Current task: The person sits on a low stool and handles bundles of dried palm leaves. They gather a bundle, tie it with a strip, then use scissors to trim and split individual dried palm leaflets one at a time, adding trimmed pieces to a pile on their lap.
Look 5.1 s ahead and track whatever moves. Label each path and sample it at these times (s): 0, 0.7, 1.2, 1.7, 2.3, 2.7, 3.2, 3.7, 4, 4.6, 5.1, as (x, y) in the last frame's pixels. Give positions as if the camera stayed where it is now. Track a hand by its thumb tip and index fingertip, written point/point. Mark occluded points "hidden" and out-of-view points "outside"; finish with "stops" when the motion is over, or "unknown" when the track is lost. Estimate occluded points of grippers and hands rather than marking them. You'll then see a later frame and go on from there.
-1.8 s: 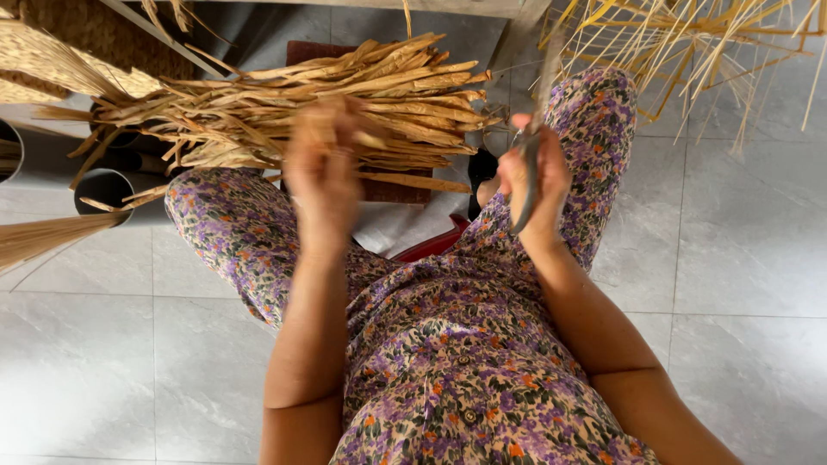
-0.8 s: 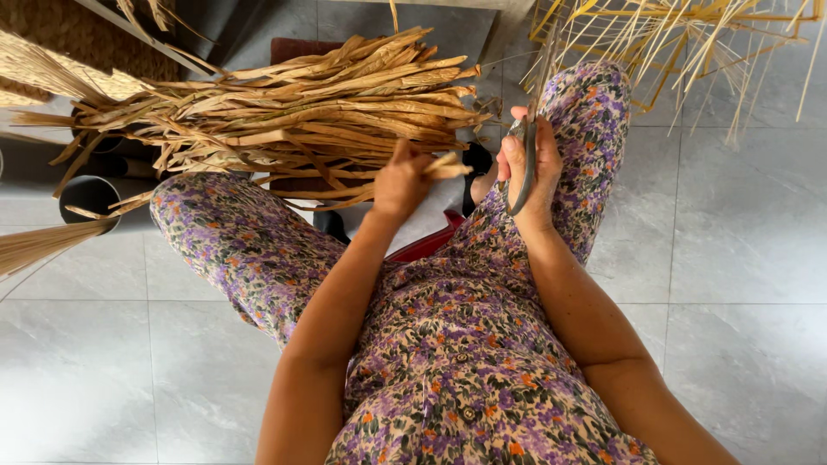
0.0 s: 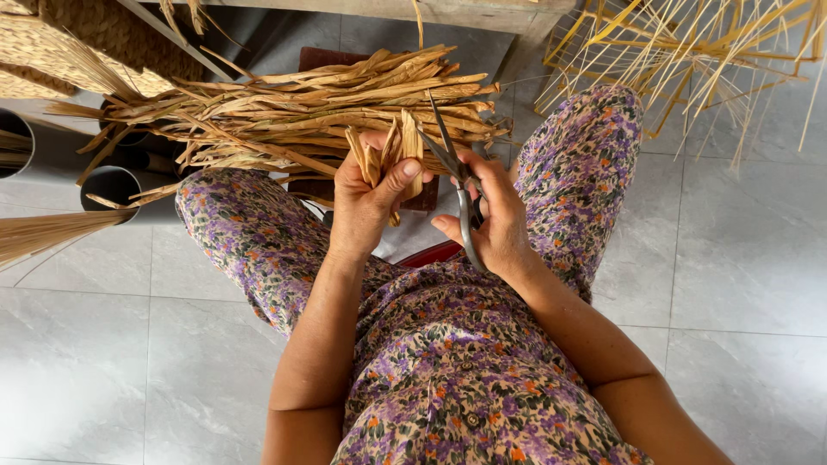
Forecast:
metal scissors: (460, 174) (456, 173) (457, 172) (494, 159) (532, 145) (526, 147) (530, 133) (536, 130) (515, 143) (465, 180) (468, 174)
bundle of dried palm leaflets: (388, 161) (395, 162) (402, 159) (381, 150) (329, 132) (382, 135) (385, 147) (405, 193) (425, 171) (403, 165) (413, 161)
left hand: (411, 162)/(407, 150) (417, 158)/(422, 150) (428, 159)/(428, 149) (405, 156)/(406, 148) (410, 121)/(419, 103) (425, 123)/(422, 109) (406, 154)/(407, 153) (439, 197)/(426, 175) (455, 182)/(441, 162) (430, 174)/(439, 170) (446, 171)/(450, 154)
right hand: (431, 220)/(460, 154) (426, 220)/(457, 157) (425, 220)/(458, 158) (465, 187)/(483, 154) (513, 158)/(513, 140) (507, 157)/(507, 140) (493, 155)/(511, 121) (477, 161)/(510, 113) (466, 182)/(497, 129) (433, 220)/(465, 160) (441, 213)/(471, 162)

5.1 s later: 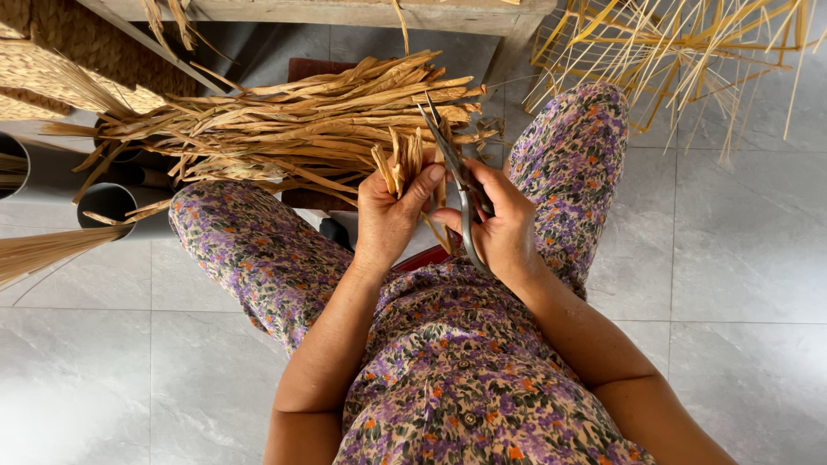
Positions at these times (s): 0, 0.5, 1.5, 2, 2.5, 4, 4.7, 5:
metal scissors: (459, 174) (535, 140) (508, 146) (516, 139) (498, 140) (486, 157) (557, 147) (618, 166)
bundle of dried palm leaflets: (404, 164) (145, 146) (367, 119) (406, 164) (398, 160) (410, 163) (512, 158) (548, 165)
left hand: (437, 172)/(440, 155) (82, 122)/(114, 96) (387, 118)/(382, 104) (438, 180)/(439, 170) (433, 175)/(430, 162) (435, 167)/(438, 159) (513, 217)/(489, 181) (454, 192)/(500, 178)
right hand: (433, 215)/(462, 162) (506, 155)/(518, 132) (484, 157)/(495, 136) (466, 179)/(489, 124) (452, 185)/(491, 123) (461, 191)/(479, 145) (501, 168)/(527, 130) (556, 174)/(596, 124)

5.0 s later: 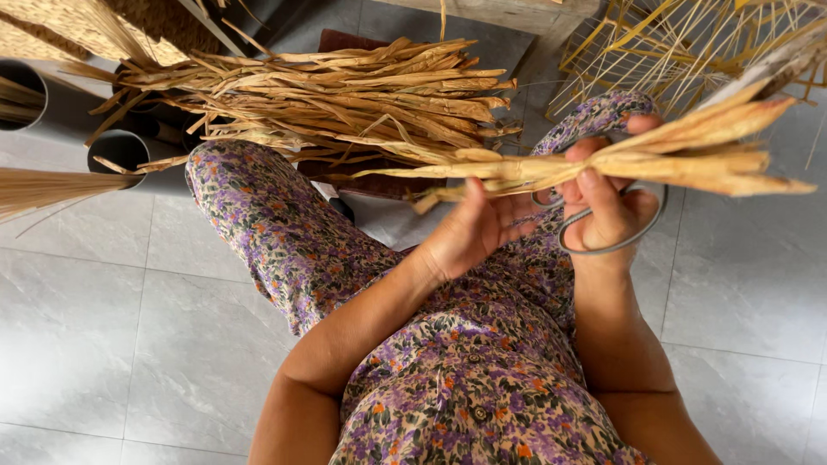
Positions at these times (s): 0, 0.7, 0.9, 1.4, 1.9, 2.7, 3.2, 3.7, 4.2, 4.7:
metal scissors: (646, 174) (527, 208) (588, 195) (526, 191) (514, 170) (563, 185) (582, 174) (598, 169) (619, 163) (621, 150)
bundle of dried palm leaflets: (575, 165) (420, 175) (372, 183) (350, 163) (365, 164) (371, 174) (386, 180) (401, 196) (395, 198) (365, 179)
left hand: (477, 181)/(523, 175) (390, 96)/(408, 73) (396, 107)/(409, 104) (385, 126)/(397, 127) (401, 161)/(405, 153) (405, 183)/(417, 176) (415, 190)/(414, 184) (423, 206)/(402, 207) (420, 211)/(400, 211) (397, 168)/(407, 171)
right hand: (583, 175)/(630, 130) (511, 248)/(516, 211) (550, 215)/(562, 183) (505, 231)/(526, 178) (491, 212)/(517, 156) (546, 212)/(547, 173) (550, 196)/(562, 162) (568, 194)/(583, 158) (607, 198)/(597, 154) (577, 188)/(590, 141)

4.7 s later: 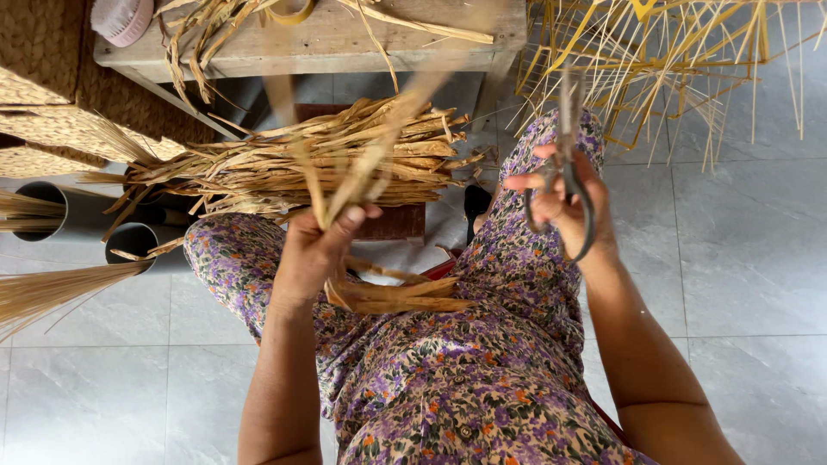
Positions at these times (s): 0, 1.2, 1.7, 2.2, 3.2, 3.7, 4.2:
metal scissors: (566, 158) (332, 167) (501, 59) (504, 7) (520, 7) (566, 11) (565, 14)
bundle of dried palm leaflets: (333, 226) (254, 182) (234, 48) outside outside outside outside
left hand: (360, 211)/(373, 212) (394, 211)/(397, 202) (258, 25)/(279, 44) outside outside unknown
right hand: (534, 199)/(538, 155) (351, 200)/(332, 147) (480, 49)/(478, 28) (494, 18)/(487, 7) (510, 12)/(499, 11) (561, 11)/(546, 9) (559, 11)/(545, 10)

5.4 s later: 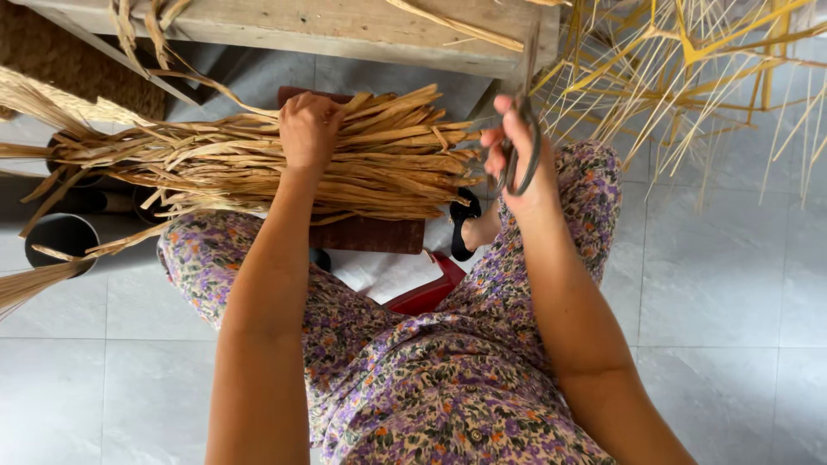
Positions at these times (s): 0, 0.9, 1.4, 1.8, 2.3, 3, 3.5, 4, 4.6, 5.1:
metal scissors: (523, 110) (518, 193) (500, 252) (467, 269) (463, 274) (456, 269) (472, 254) (598, 197) (600, 192) (549, 197)
small bunch of dried palm leaflets: (329, 116) (454, 219) (442, 284) (426, 281) (432, 298) (429, 291) (443, 262) (38, 158) (344, 115) (393, 175)
left hand: (342, 111)/(336, 106) (406, 299)/(403, 281) (441, 277)/(443, 267) (420, 266)/(419, 257) (430, 261)/(422, 260) (424, 251)/(415, 253) (447, 259)/(446, 251) (142, 191)/(137, 170) (372, 140)/(367, 129) (397, 189)/(393, 168)
right hand: (516, 115)/(503, 104) (461, 229)/(482, 195) (458, 287)/(493, 239) (442, 318)/(477, 255) (434, 317)/(478, 261) (429, 315)/(471, 259) (448, 285)/(481, 241) (569, 209)/(569, 193) (569, 200)/(574, 183) (516, 215)/(539, 181)

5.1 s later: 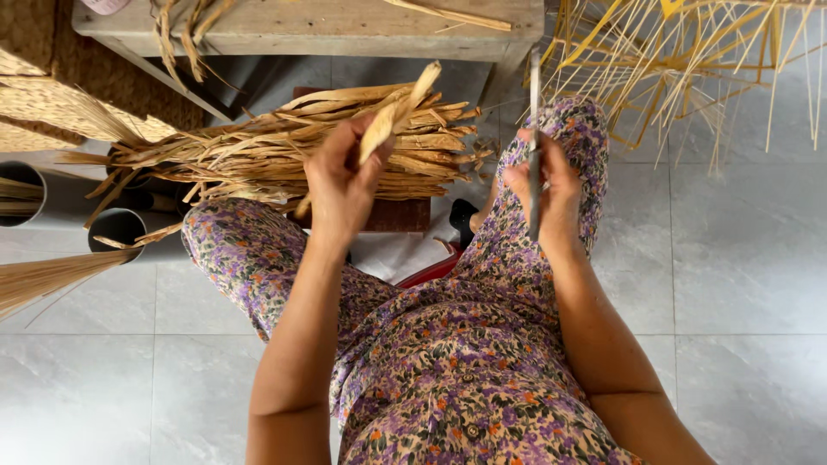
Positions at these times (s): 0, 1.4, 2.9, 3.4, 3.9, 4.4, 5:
metal scissors: (535, 149) (468, 202) (569, 140) (561, 144) (575, 133) (530, 161) (464, 194)
small bunch of dried palm leaflets: (381, 129) (426, 206) (356, 98) (368, 108) (394, 185) (439, 195) (396, 184)
left hand: (385, 141)/(381, 123) (448, 202)/(448, 190) (383, 105)/(375, 108) (372, 117)/(360, 117) (397, 193)/(392, 188) (458, 205)/(442, 176) (436, 194)/(434, 190)
right hand: (505, 169)/(523, 134) (438, 247)/(468, 188) (541, 153)/(546, 137) (532, 155)/(541, 139) (514, 173)/(542, 123) (466, 196)/(501, 144) (430, 237)/(470, 173)

